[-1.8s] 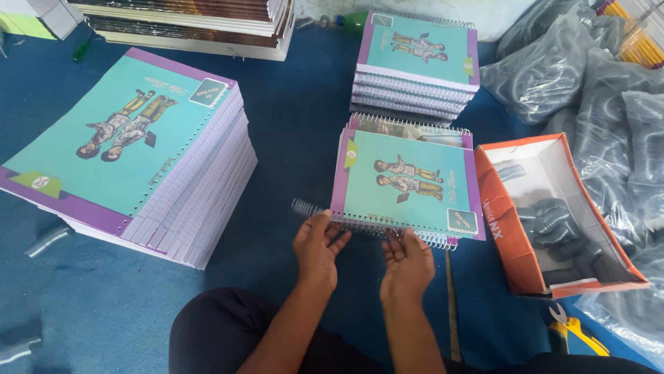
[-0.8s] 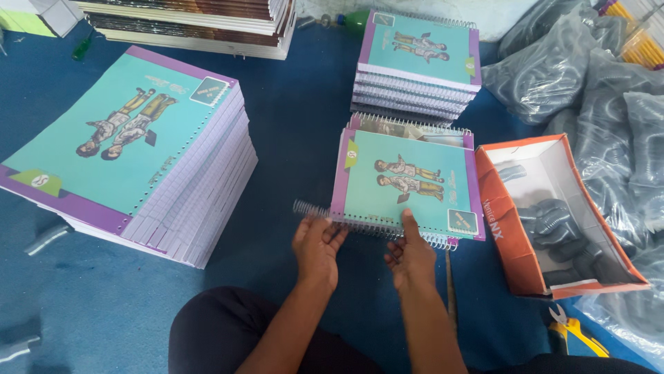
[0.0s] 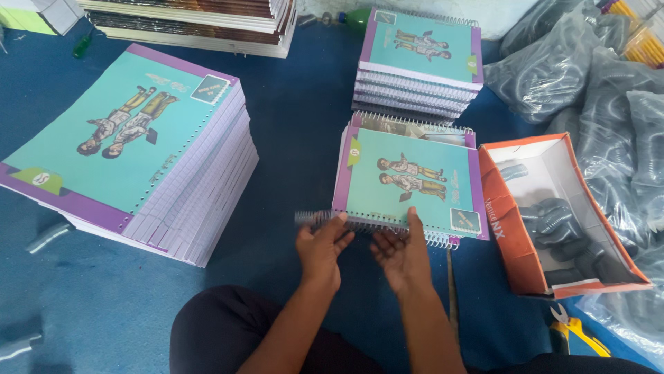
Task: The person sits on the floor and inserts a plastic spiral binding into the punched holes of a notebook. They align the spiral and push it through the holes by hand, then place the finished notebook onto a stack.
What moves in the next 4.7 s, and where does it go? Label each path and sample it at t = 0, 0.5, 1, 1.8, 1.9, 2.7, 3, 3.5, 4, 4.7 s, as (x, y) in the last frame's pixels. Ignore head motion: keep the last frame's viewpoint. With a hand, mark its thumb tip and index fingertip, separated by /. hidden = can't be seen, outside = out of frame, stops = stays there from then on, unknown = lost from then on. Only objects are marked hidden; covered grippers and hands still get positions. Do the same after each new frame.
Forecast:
left hand: (340, 218)/(328, 214) (330, 203)/(328, 205) (332, 201)/(329, 205) (327, 207)/(332, 213) (332, 206)/(329, 213) (329, 207)/(334, 210) (343, 215)/(333, 219) (344, 221)/(340, 213) (341, 209)/(344, 221) (353, 211)/(352, 221)
right hand: (412, 213)/(389, 224) (398, 218)/(393, 217) (398, 219)/(393, 218) (390, 222)/(395, 217) (390, 219)/(395, 219) (402, 211)/(398, 216) (405, 221)/(400, 215) (395, 213)/(387, 224) (387, 226)/(391, 214) (392, 226)/(390, 216)

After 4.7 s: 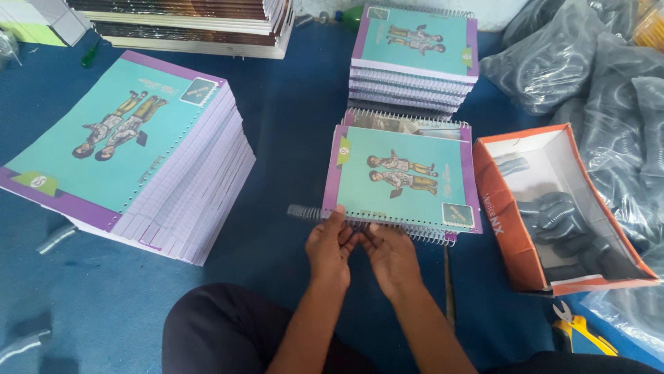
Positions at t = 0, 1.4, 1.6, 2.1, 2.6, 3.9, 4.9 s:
left hand: (338, 208)/(339, 219) (328, 211)/(338, 214) (329, 211)/(336, 213) (320, 216)/(326, 213) (315, 212)/(311, 205) (334, 213)/(327, 213) (340, 202)/(342, 217)
right hand: (377, 222)/(377, 213) (408, 228)/(401, 231) (408, 222)/(404, 231) (406, 214)/(394, 229) (402, 217)/(386, 227) (405, 211)/(388, 222) (382, 222)/(386, 214)

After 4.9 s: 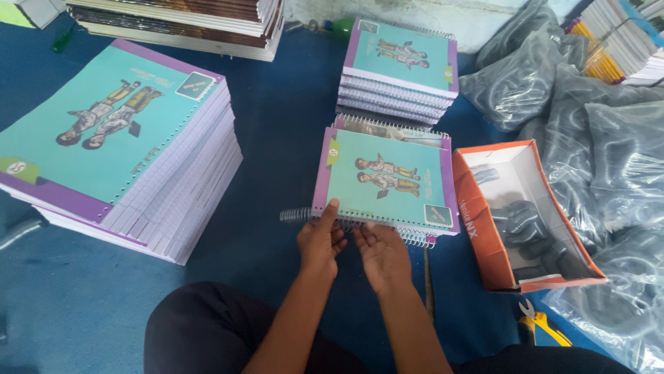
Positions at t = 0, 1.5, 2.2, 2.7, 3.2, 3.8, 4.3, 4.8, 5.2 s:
left hand: (335, 202)/(334, 216) (325, 203)/(333, 208) (329, 205)/(326, 213) (339, 213)/(340, 205) (343, 205)/(345, 217) (332, 203)/(334, 216) (328, 201)/(333, 219) (322, 207)/(329, 207) (327, 212)/(326, 212)
right hand: (374, 222)/(377, 215) (400, 220)/(393, 227) (400, 215)/(383, 217) (381, 215)/(375, 222) (377, 227)/(383, 217) (389, 216)/(384, 219) (409, 231)/(403, 227) (408, 221)/(401, 229) (411, 215)/(391, 231)

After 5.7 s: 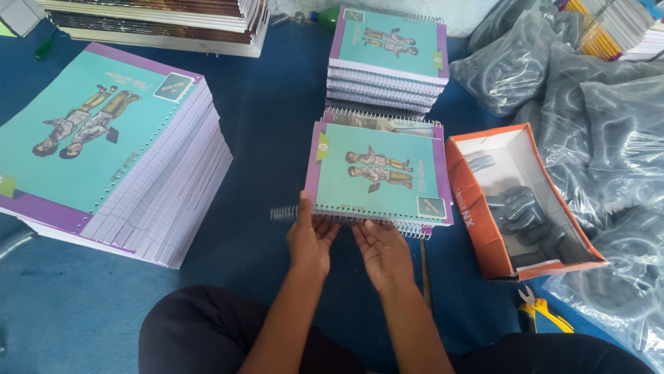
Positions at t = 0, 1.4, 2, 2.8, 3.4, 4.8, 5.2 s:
left hand: (303, 199)/(318, 205) (322, 206)/(321, 212) (307, 207)/(313, 201) (311, 200)/(318, 206) (309, 196)/(317, 206) (304, 197)/(315, 199) (320, 209)/(316, 206)
right hand: (371, 222)/(375, 213) (378, 209)/(369, 212) (367, 211)/(364, 221) (365, 213)/(363, 215) (405, 226)/(400, 223) (377, 216)/(378, 211) (385, 206)/(376, 213)

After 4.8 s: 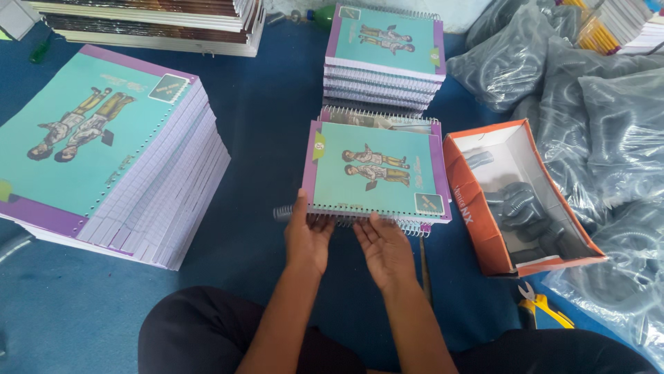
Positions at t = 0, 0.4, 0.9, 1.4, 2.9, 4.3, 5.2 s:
left hand: (301, 197)/(313, 199) (317, 209)/(314, 205) (307, 206)/(312, 202) (313, 200)/(307, 207) (310, 202)/(314, 203) stops
right hand: (374, 215)/(375, 210) (382, 205)/(373, 212) (371, 208)/(369, 216) (364, 218)/(366, 210) (410, 221)/(403, 224) (384, 207)/(380, 215) (376, 205)/(372, 217)

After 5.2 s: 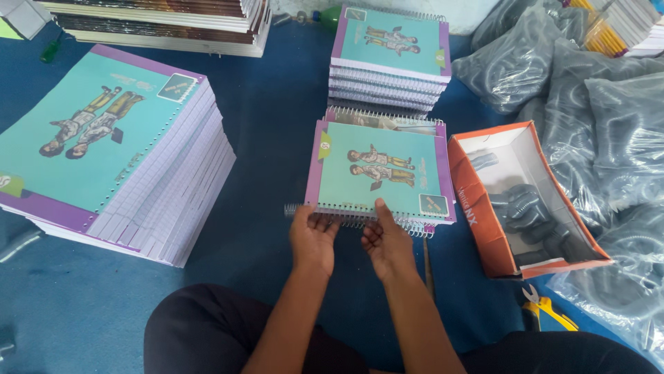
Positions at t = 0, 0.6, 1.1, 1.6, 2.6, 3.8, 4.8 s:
left hand: (309, 202)/(317, 198) (302, 197)/(316, 202) (309, 193)/(318, 209) (304, 192)/(319, 207) (312, 198)/(311, 205) (310, 198)/(314, 202) (330, 204)/(324, 199)
right hand: (379, 203)/(374, 216) (380, 215)/(380, 212) (398, 212)/(391, 214) (411, 225)/(405, 221) (415, 206)/(395, 216) (386, 215)/(389, 211) (386, 212)/(387, 214)

